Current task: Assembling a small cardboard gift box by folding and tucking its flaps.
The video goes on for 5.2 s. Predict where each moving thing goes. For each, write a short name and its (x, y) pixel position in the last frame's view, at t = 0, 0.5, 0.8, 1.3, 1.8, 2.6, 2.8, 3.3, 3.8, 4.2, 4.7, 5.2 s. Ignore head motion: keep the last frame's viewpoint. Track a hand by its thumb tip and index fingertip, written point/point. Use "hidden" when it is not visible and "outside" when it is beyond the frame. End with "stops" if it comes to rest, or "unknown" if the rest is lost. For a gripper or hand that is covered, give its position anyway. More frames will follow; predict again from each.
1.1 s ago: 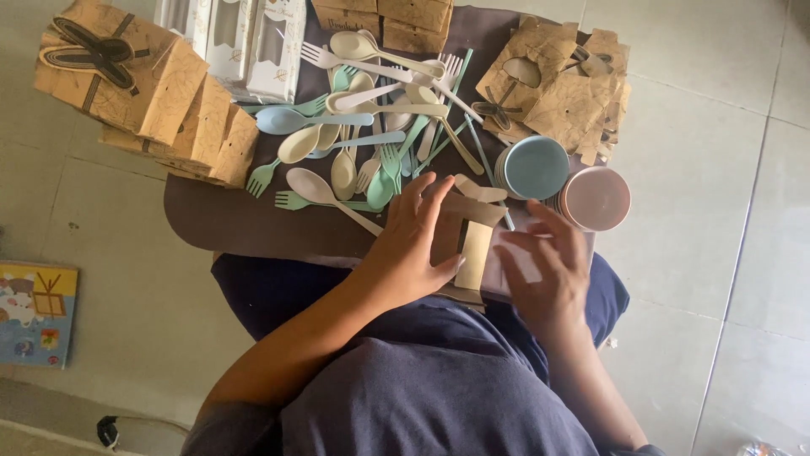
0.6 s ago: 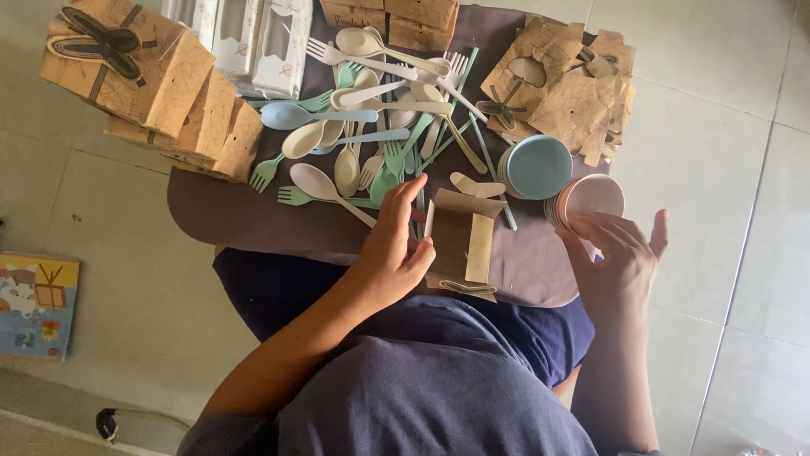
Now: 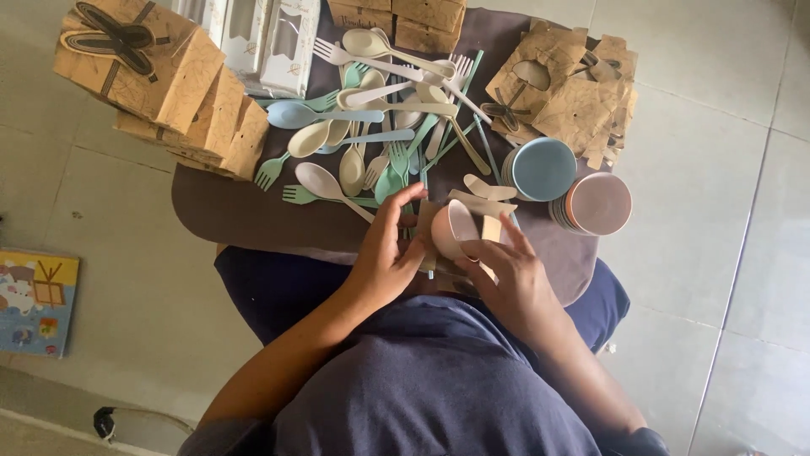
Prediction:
small brown cardboard gift box with bow: (461, 244) (468, 243) (468, 242) (467, 244) (468, 249) (469, 240) (471, 238) (471, 239) (478, 235) stops
left hand: (419, 236)/(419, 184) (429, 240)/(423, 187) (431, 241)/(430, 208) (428, 246)/(444, 225) (465, 316)/(462, 236) (454, 265)/(457, 242) (458, 265)/(447, 239) (470, 263)/(460, 197) (473, 273)/(471, 235) (474, 266)/(468, 239) (477, 248)/(466, 246) (484, 245)/(471, 242)
right hand: (459, 265)/(460, 255) (474, 265)/(471, 243) (463, 302)/(463, 249) (528, 251)/(505, 231) (487, 313)/(486, 239) (483, 260)/(484, 246) (483, 256)/(486, 245) (486, 248)/(492, 241) (494, 246)/(517, 228) (496, 240)/(505, 212) (505, 232)/(493, 220) (505, 236)/(499, 228)

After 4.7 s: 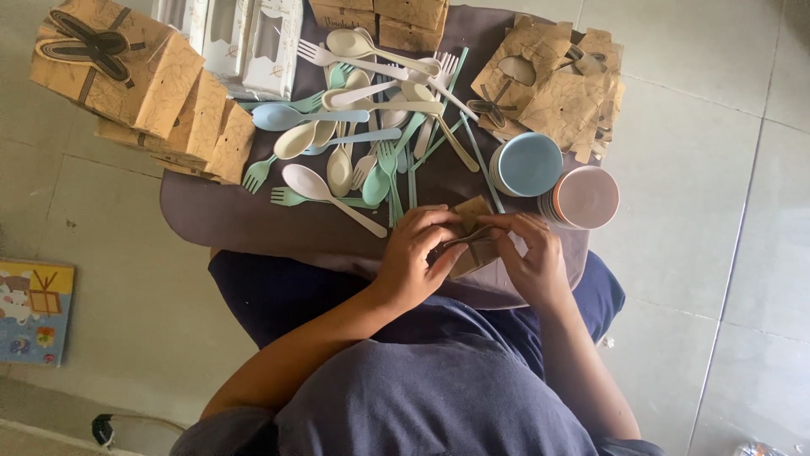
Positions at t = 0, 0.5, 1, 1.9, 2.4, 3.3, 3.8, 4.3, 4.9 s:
left hand: (466, 245)/(455, 244) (472, 242)/(460, 239) (461, 243)/(444, 242) (446, 233)/(440, 236) (446, 233)/(442, 237) (447, 231)/(457, 229) (453, 225)/(461, 221) (449, 227)/(460, 217) (449, 228)/(452, 197)
right hand: (494, 229)/(481, 217) (495, 233)/(488, 225) (491, 231)/(487, 222) (486, 237)/(478, 234) (475, 233)/(476, 228) (488, 238)/(485, 228) (494, 253)/(471, 250) (441, 273)/(474, 216) (466, 270)/(468, 210)

